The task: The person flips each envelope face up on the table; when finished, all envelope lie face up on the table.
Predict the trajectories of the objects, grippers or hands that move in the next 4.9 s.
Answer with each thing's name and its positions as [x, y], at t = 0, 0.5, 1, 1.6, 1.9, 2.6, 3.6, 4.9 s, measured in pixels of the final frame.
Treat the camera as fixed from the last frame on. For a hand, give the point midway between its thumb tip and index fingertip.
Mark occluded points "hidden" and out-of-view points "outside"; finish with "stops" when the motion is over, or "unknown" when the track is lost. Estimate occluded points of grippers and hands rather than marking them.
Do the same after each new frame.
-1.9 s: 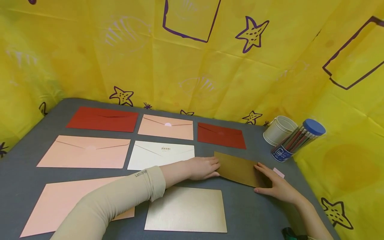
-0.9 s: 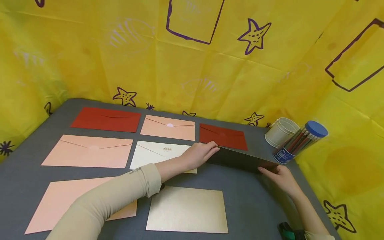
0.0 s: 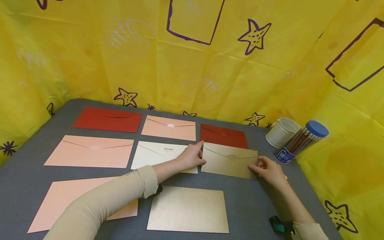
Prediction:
large pink envelope: [88, 201] [88, 201] [88, 201] [88, 201] [88, 201] [88, 201] [89, 199] [79, 190]
left hand: [203, 152] [203, 158] [202, 163] [202, 162] [194, 163] [128, 188] [64, 207] [33, 186]
right hand: [252, 165] [251, 165] [250, 165] [247, 163] [231, 160] [169, 179] [126, 200] [123, 196]

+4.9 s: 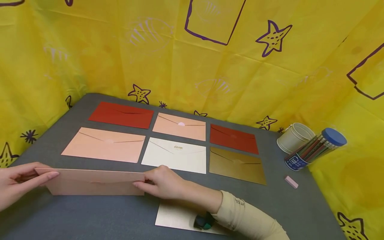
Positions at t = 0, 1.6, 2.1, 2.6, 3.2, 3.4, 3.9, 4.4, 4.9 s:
large pink envelope: [94, 182] [80, 186] stops
pale champagne envelope: [193, 211] [193, 211] [193, 211] [193, 211] [193, 211] [193, 211] [194, 206] [193, 207] [193, 198]
left hand: [51, 175] [40, 170] [46, 172] [109, 179] [165, 209] [167, 211] [167, 210] [166, 211] [163, 199]
right hand: [135, 191] [125, 184] [127, 184] [148, 186] [199, 211] [212, 216] [212, 215] [211, 216] [216, 206]

